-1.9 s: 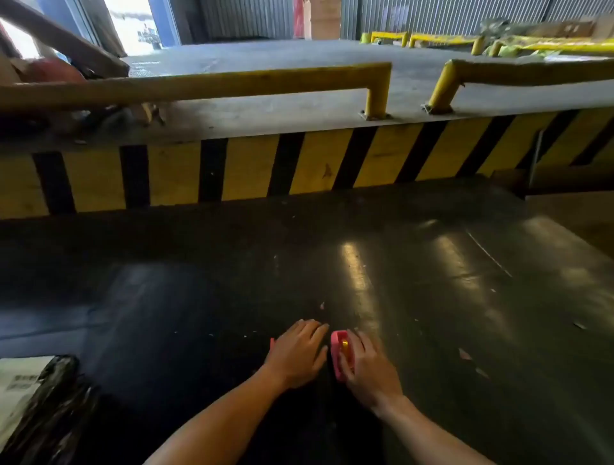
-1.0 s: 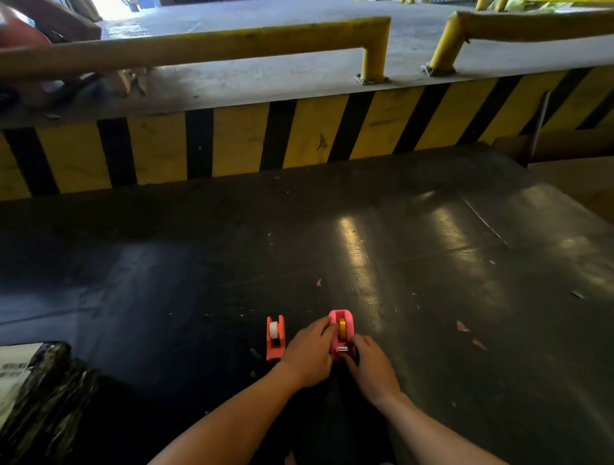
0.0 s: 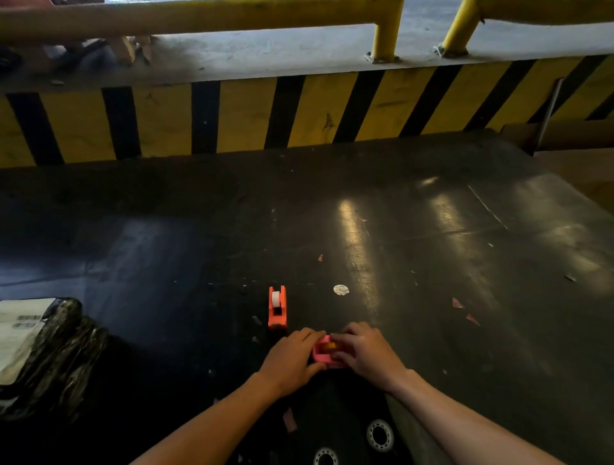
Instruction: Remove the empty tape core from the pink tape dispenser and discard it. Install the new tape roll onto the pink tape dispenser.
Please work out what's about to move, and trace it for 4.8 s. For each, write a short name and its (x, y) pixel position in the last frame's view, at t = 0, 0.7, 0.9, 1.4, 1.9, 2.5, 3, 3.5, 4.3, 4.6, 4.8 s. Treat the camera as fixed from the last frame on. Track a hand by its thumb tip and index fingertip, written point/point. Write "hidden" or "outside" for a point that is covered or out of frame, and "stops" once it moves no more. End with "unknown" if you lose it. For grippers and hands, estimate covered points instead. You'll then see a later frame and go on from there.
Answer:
pink tape dispenser: (328, 352) (332, 365) (334, 371) (334, 371) (334, 371) (334, 371) (334, 371) (334, 371) (334, 371) (334, 371) (334, 362)
yellowish used tape core: (330, 346) (334, 340) (333, 340) (364, 342) (403, 373) stops
clear tape roll with patterned core: (380, 435) (380, 435) (380, 435) (380, 435) (380, 435) (364, 409) (350, 355) (338, 351) (339, 360) (343, 342) (338, 346)
small clear plastic spindle: hidden hidden hidden (330, 350) (321, 362) (324, 366) (339, 356) (335, 351) (339, 364) hidden hidden
left hand: (328, 361)/(326, 325) (331, 350)/(324, 321) (334, 350)/(334, 336) (334, 352)/(331, 343) (325, 363)/(322, 352) (328, 364)/(326, 355) (338, 363)/(339, 346) (335, 358)/(334, 345) (332, 361)/(329, 353) (324, 352)/(323, 326) (330, 359)/(328, 327)
right hand: (334, 351)/(329, 333) (333, 340)/(336, 338) (339, 341)/(333, 345) (358, 343)/(361, 348) (385, 371)/(398, 362) (365, 402)/(360, 395) (342, 357)/(340, 343) (336, 348)/(327, 343) (342, 366)/(339, 350) (342, 344)/(341, 327) (340, 344)/(338, 338)

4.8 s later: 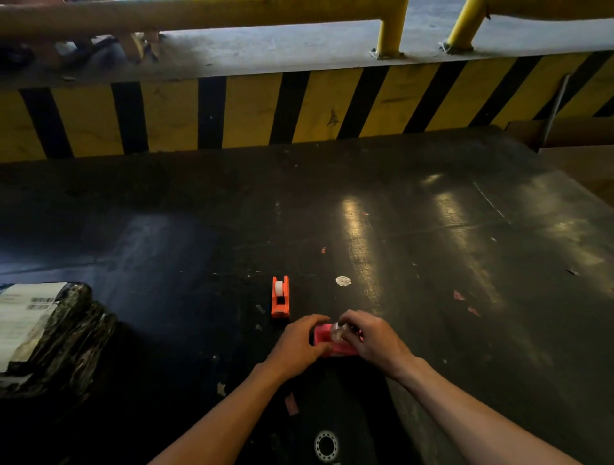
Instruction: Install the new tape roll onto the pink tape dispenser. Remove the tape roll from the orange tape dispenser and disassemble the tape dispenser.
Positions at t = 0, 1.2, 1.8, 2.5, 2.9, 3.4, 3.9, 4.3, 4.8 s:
pink tape dispenser: (335, 341) (329, 341) (339, 345) (341, 343) (340, 343) (337, 344) (330, 308) (340, 286) (345, 288)
clear tape roll with patterned core: (340, 334) (332, 334) (338, 338) (337, 338) (336, 338) (336, 338) (338, 310) (343, 278) (346, 282)
left hand: (332, 346)/(330, 316) (326, 343)/(328, 318) (330, 341)/(333, 325) (328, 341)/(332, 326) (329, 341)/(331, 325) (293, 350)/(299, 320) (281, 350)/(265, 325) (281, 350)/(265, 326) (273, 300)/(271, 292)
right hand: (341, 332)/(339, 325) (337, 336)/(332, 333) (352, 336)/(344, 326) (372, 344)/(362, 338) (361, 384)/(367, 343) (357, 336)/(366, 305) (325, 318)/(337, 290) (328, 289)/(347, 268) (283, 302)/(282, 288)

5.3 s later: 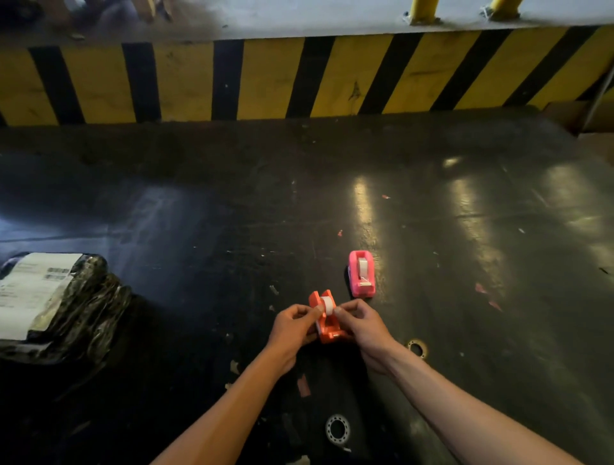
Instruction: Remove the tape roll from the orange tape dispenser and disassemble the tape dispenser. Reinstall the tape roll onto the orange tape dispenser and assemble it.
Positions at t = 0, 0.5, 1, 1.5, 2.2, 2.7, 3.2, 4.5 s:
orange tape dispenser body: (327, 317) (335, 338) (336, 335) (354, 333) (346, 337) (363, 331) (368, 332) (370, 332)
orange dispenser side panel: (318, 314) (325, 338) (326, 336) (297, 333) (287, 343) stops
clear tape roll with patterned core: (338, 429) (338, 429) (338, 429) (338, 429) (338, 429) (338, 429) (337, 432) (330, 361)
white tape roll: (327, 305) (332, 325) (333, 322) (347, 319) (337, 326) (319, 339) stops
left hand: (321, 309)/(320, 312) (331, 328)/(317, 319) (330, 324)/(315, 313) (305, 330)/(294, 315) (335, 317)/(332, 314) (327, 338)/(324, 316) (350, 425)/(359, 390) (328, 351)/(334, 344)
right hand: (333, 310)/(335, 312) (337, 332)/(334, 317) (339, 328)/(332, 311) (352, 323)/(348, 309) (345, 331)/(342, 316) (362, 323)/(362, 312) (368, 324)/(367, 316) (371, 324)/(369, 317)

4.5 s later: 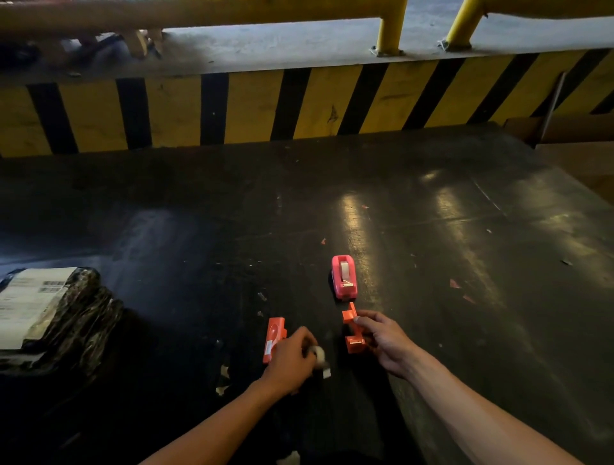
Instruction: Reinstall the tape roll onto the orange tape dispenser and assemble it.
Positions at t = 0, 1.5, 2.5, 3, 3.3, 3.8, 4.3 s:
orange tape dispenser body: (353, 329) (333, 327) (338, 338) (331, 335) (331, 334) (325, 332) (321, 321)
orange dispenser side panel: (274, 339) (274, 339) (279, 331) (302, 329) (314, 331) (314, 331) (314, 320)
clear tape roll with patterned core: (317, 358) (321, 317) (332, 325) (326, 321) (328, 319) (323, 320) (318, 308)
left hand: (315, 348)/(319, 342) (322, 308)/(321, 312) (288, 328)/(278, 306) (309, 314)/(304, 304) (323, 318)/(318, 305) (311, 317)/(315, 306) (309, 309)/(306, 304)
right hand: (353, 320)/(352, 314) (331, 320)/(334, 301) (339, 330)/(335, 311) (331, 327)/(328, 308) (332, 325)/(329, 307) (326, 326)/(324, 305) (323, 309)/(319, 305)

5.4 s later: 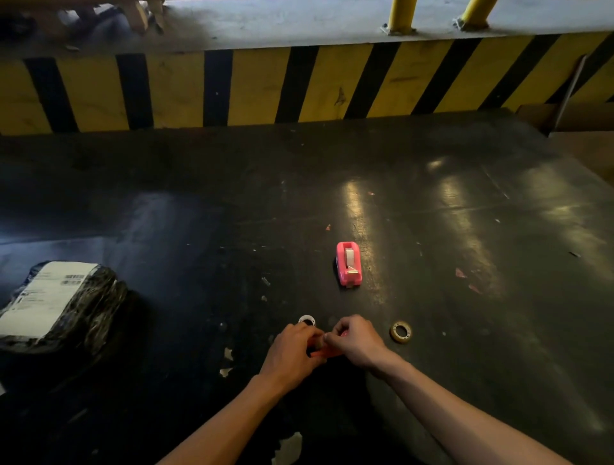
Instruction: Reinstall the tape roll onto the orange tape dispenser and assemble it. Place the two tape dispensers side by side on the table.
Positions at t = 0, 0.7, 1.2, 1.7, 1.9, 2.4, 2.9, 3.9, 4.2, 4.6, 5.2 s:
orange tape dispenser body: (325, 347) (317, 345) (334, 345) (333, 345) (334, 345) (330, 348) (324, 311) (311, 264) stops
orange dispenser side panel: hidden hidden (331, 353) (331, 352) (331, 352) (329, 356) (314, 308) (305, 262) stops
yellowish used tape core: (401, 332) (401, 332) (401, 332) (401, 332) (401, 332) (401, 332) (401, 332) (401, 332) (351, 317) (287, 297) (277, 275)
clear tape roll with patterned core: hidden hidden (325, 343) (324, 343) (324, 342) (324, 344) (322, 297) (310, 259) (310, 259) (310, 259) hidden
white tape roll: (307, 322) (307, 322) (307, 322) (307, 322) (307, 322) (307, 322) (307, 322) (307, 322) (308, 322) (251, 291) (252, 277)
left hand: (328, 355)/(327, 331) (326, 353)/(324, 332) (327, 357)/(324, 331) (325, 357)/(324, 331) (325, 358)/(324, 332) (290, 349)/(312, 327) (267, 322)/(256, 297) (307, 327)/(300, 294) (314, 330)/(320, 312) (255, 296)/(257, 279) (259, 283)/(254, 250)
right hand: (323, 336)/(333, 343) (316, 337)/(324, 334) (358, 326)/(364, 329) (359, 339)/(361, 342) (358, 342)/(362, 341) (334, 333)/(333, 308) (316, 318)/(326, 302) (354, 315)/(365, 283) (396, 343)/(389, 312) (288, 307)/(281, 290) (276, 278)/(277, 262)

